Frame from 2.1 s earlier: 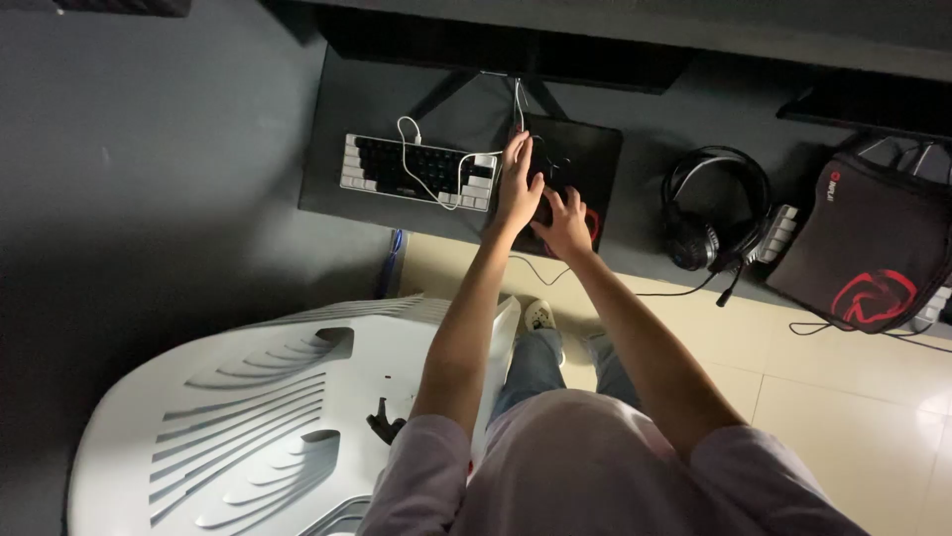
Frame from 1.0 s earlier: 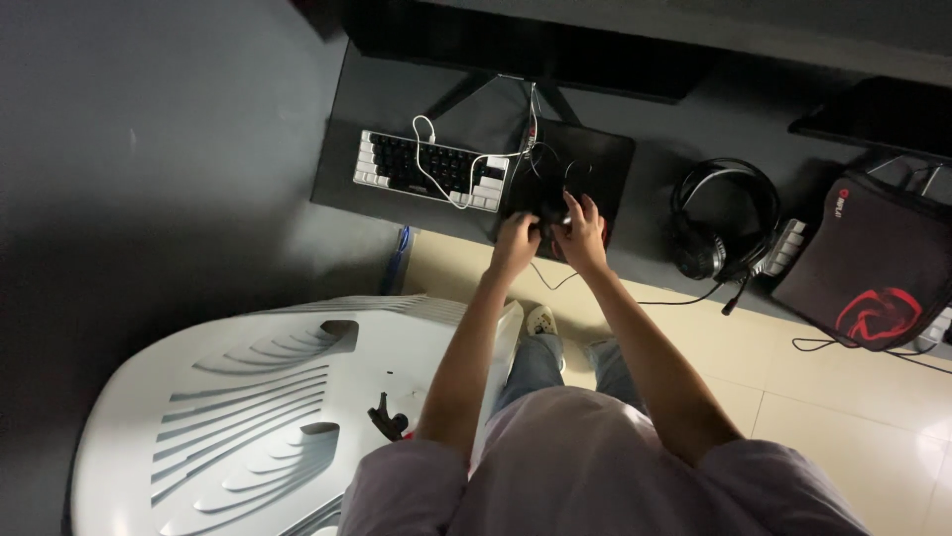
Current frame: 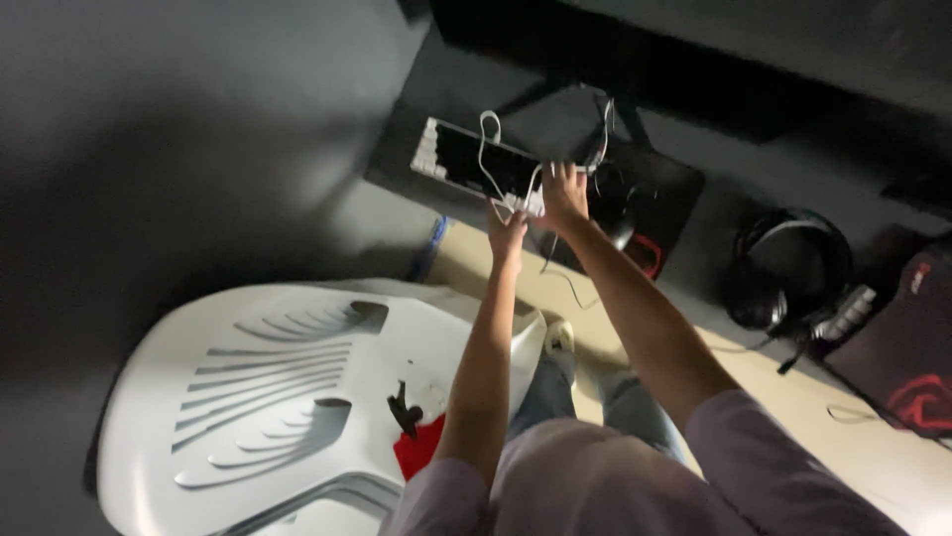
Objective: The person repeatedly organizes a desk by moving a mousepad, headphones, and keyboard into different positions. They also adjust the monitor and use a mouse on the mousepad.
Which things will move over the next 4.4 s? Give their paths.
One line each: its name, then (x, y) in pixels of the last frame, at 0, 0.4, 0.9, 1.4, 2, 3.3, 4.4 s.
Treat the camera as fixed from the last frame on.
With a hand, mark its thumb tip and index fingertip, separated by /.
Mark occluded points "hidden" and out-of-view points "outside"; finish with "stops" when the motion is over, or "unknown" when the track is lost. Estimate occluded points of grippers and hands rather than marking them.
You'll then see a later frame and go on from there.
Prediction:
black and white keyboard with looped cable: (482, 167) (482, 169) (505, 174) stops
black mousepad with red logo: (626, 207) (626, 207) (628, 219) (630, 227) (637, 221) (722, 256) (722, 256)
black headset with blue light: (790, 274) (790, 274) (790, 274) (790, 274) (790, 274) (904, 340) (829, 279)
left hand: (521, 213)/(488, 199) (523, 217)/(492, 199) (550, 249)/(548, 236) (557, 273)/(560, 253) (554, 264)/(555, 252) (722, 305)/(726, 274) (700, 286)/(672, 237)
right hand: (531, 221)/(548, 159) (535, 222)/(550, 164) (630, 234)/(650, 206) (662, 270)/(674, 257) (663, 286)/(676, 275) (769, 320)/(802, 300) (738, 289)/(761, 272)

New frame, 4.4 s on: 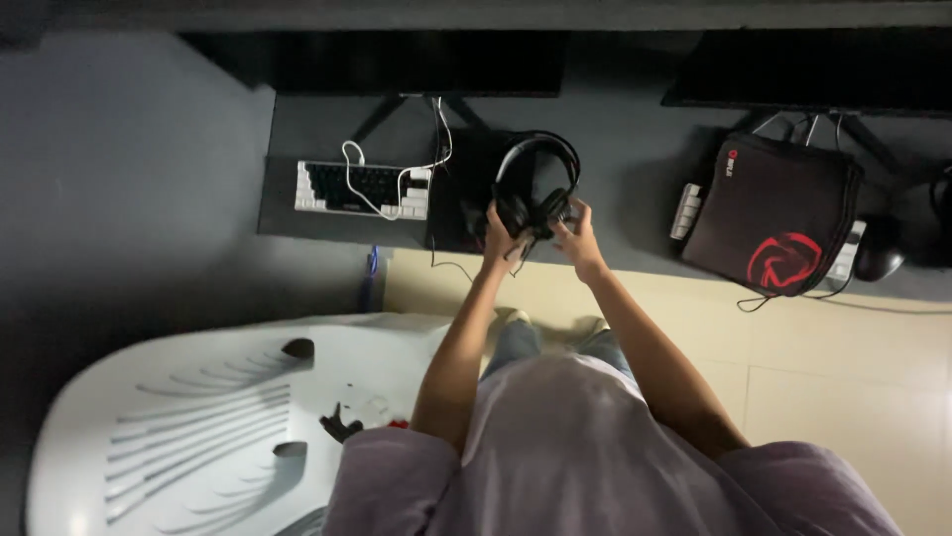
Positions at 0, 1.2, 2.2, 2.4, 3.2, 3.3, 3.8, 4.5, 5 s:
black headset with blue light: (535, 186) (521, 248) stops
stack of black mousepads with red logos: (773, 214) (598, 176) (591, 201) (612, 216) (792, 304) (795, 311) (759, 260) (739, 218) (801, 225)
left hand: (531, 231)/(492, 198) (554, 189)/(539, 164) (555, 191)/(551, 180) (568, 187)/(570, 181) (716, 252)/(725, 232) (723, 258)/(732, 241) (681, 229)/(681, 205) (648, 231)/(639, 204) (666, 273)/(669, 251)
right hand: (551, 221)/(571, 199) (639, 216)/(660, 205) (635, 221)/(653, 225) (665, 226)/(684, 225) (864, 327)/(881, 333) (863, 333)/(877, 342) (805, 271)/(824, 271) (747, 267)/(776, 250) (673, 270)/(689, 241)

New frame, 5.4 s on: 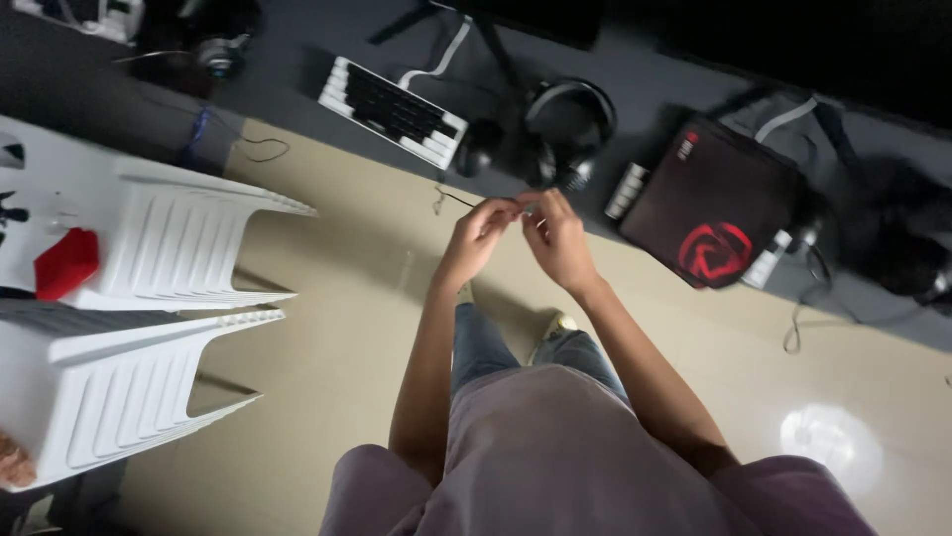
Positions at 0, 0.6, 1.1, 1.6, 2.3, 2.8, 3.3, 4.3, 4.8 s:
black and white keyboard: (393, 112) (393, 112) (393, 112) (393, 112) (393, 112) (393, 112) (499, 96) (479, 149) (469, 143)
black monitor: (491, 15) (491, 15) (491, 15) outside outside outside (552, 39) stops
left hand: (507, 219)/(515, 209) (490, 171)/(497, 163) (497, 68)/(506, 62) (515, 18)/(529, 10) (510, 26)/(522, 16) (507, 40)/(520, 31) (498, 98)/(507, 93) (444, 161)/(440, 151) (432, 157)/(425, 145)
right hand: (529, 217)/(524, 199) (515, 178)/(512, 165) (558, 78)/(550, 72) (610, 43)/(595, 25) (601, 52)/(588, 31) (599, 61)/(583, 42) (593, 132)/(595, 125) (553, 180)/(567, 182) (538, 169)/(551, 169)

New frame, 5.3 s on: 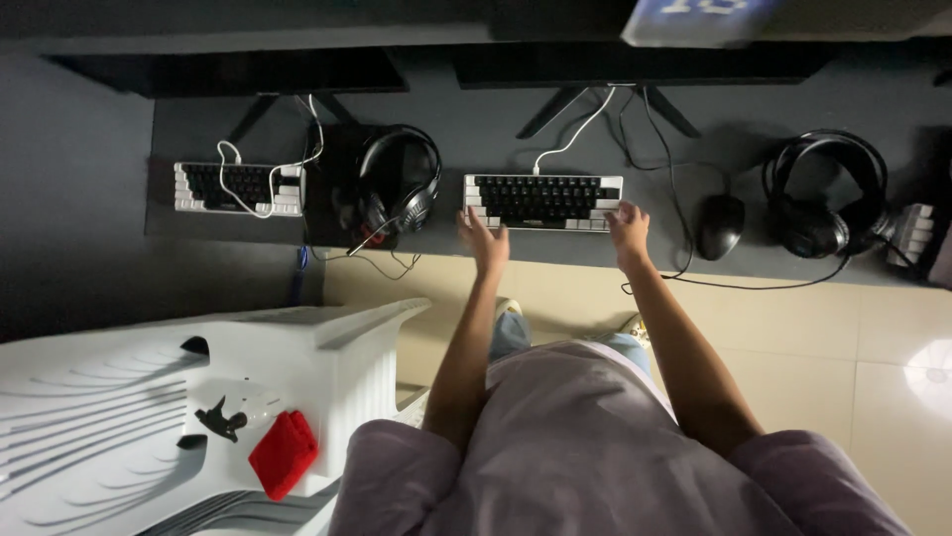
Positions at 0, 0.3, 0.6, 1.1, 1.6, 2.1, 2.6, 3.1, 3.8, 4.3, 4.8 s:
stack of black mousepads with red logos: (943, 246) (943, 246) (943, 246) (943, 246) outside (939, 225) outside stops
black mousepad with red logo: hidden hidden hidden hidden hidden hidden outside (941, 199) (778, 164) (774, 196) (728, 201)
black wired mouse: (720, 226) (720, 226) (720, 226) (720, 226) (720, 226) (720, 226) (720, 226) (720, 226) (670, 204) (659, 207) (642, 215)
left hand: (505, 223)/(466, 203) (547, 221)/(515, 191) (634, 237)/(631, 201) (912, 303)/(937, 286) (874, 271)/(874, 233) (849, 251)/(824, 224) (873, 231)/(869, 220) (861, 191)/(866, 176) (684, 231)/(674, 191) (674, 222)/(647, 186) (661, 237)/(636, 193)
right hand: (605, 212)/(618, 204) (607, 222)/(614, 218) (659, 233)/(670, 220) (911, 306)/(926, 285) (937, 294)/outside (922, 289)/outside outside outside (809, 204)/(816, 148) (821, 191)/(820, 161) (795, 219)/(791, 210)

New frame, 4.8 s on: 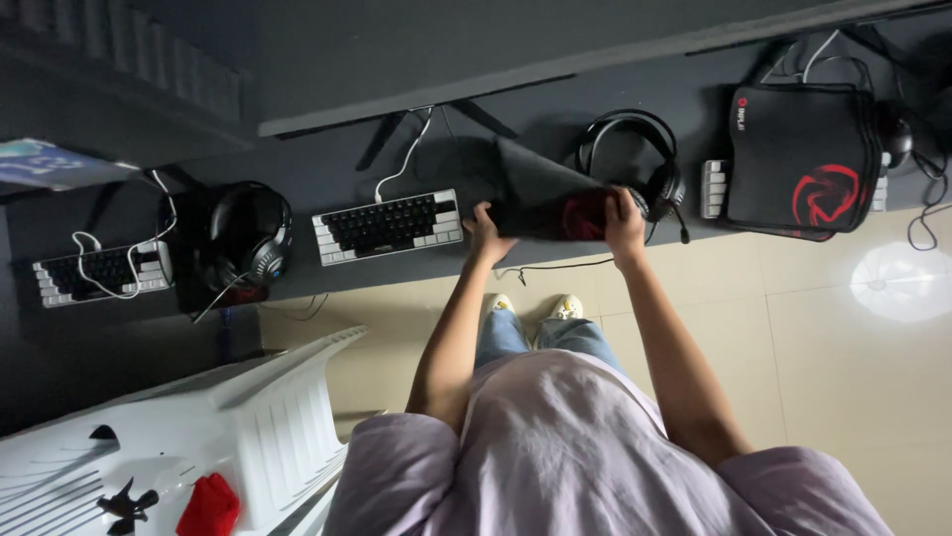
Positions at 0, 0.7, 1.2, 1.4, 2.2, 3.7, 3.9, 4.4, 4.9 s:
black mousepad with red logo: (550, 194) (532, 201) (518, 216) (509, 213) (492, 198) stops
black wired mouse: (495, 219) (475, 223) (483, 236) (492, 235) (503, 222) (504, 212) stops
left hand: (518, 235)/(486, 200) (489, 236)/(461, 206) (496, 249)/(470, 212) (505, 250)/(479, 214) (518, 235)/(489, 202) (502, 257)/(500, 261) stops
right hand: (609, 197)/(605, 189) (572, 229)/(580, 207) (571, 236)/(568, 224) (563, 229)/(561, 215) (559, 215)/(562, 198) (570, 236)/(572, 227) (572, 239)/(573, 230) (538, 256)/(539, 250) (524, 238)/(528, 214)

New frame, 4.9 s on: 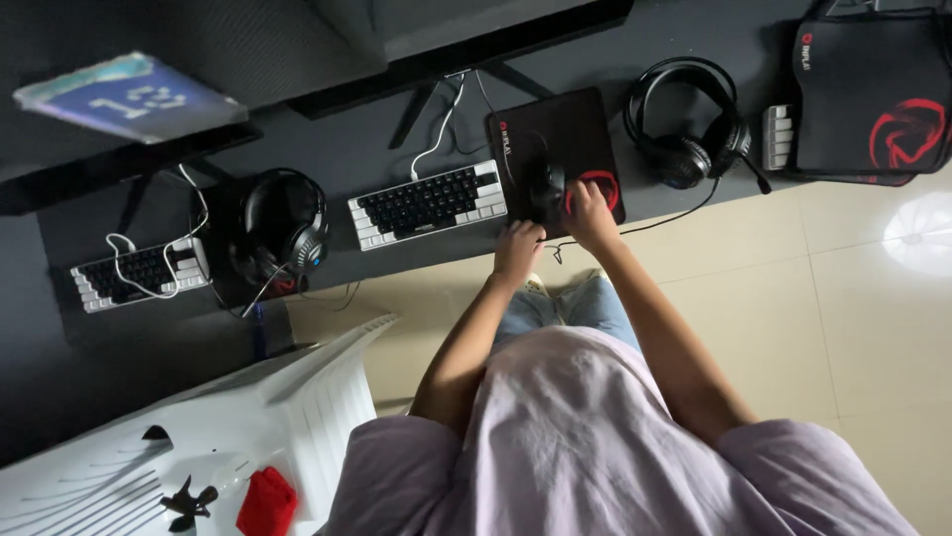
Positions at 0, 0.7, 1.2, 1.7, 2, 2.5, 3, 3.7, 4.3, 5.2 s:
stack of black mousepads with red logos: (873, 98) (873, 98) (873, 98) (873, 98) (873, 98) (873, 98) (873, 98) (678, 113) (662, 132) (777, 5)
black mousepad with red logo: (555, 164) (580, 153) (447, 181) (447, 181) (447, 181) (447, 181) (447, 181) (447, 181) (447, 181) hidden
black wired mouse: (547, 188) (554, 182) (423, 203) (423, 203) (423, 203) (423, 203) (423, 203) (423, 203) (423, 203) hidden
black headset with microphone: (686, 124) (686, 124) (659, 136) (573, 156) (500, 164) (463, 162) (478, 147) stops
left hand: (544, 243)/(541, 238) (554, 229)/(558, 225) (638, 198)/(610, 159) (572, 206)/(535, 172) (507, 206)/(469, 173) (481, 218)/(459, 212) (575, 215)/(573, 214) (577, 162)/(552, 146) (575, 169)/(549, 164) (642, 116)/(638, 99)
right hand: (565, 215)/(569, 189) (552, 197)/(551, 153) (678, 153)/(683, 133) (599, 188)/(611, 159) (534, 189)/(548, 158) (523, 200)/(532, 174) (606, 186)/(607, 169) (682, 164)/(698, 146) (661, 165)/(680, 159) (769, 101)/(790, 92)

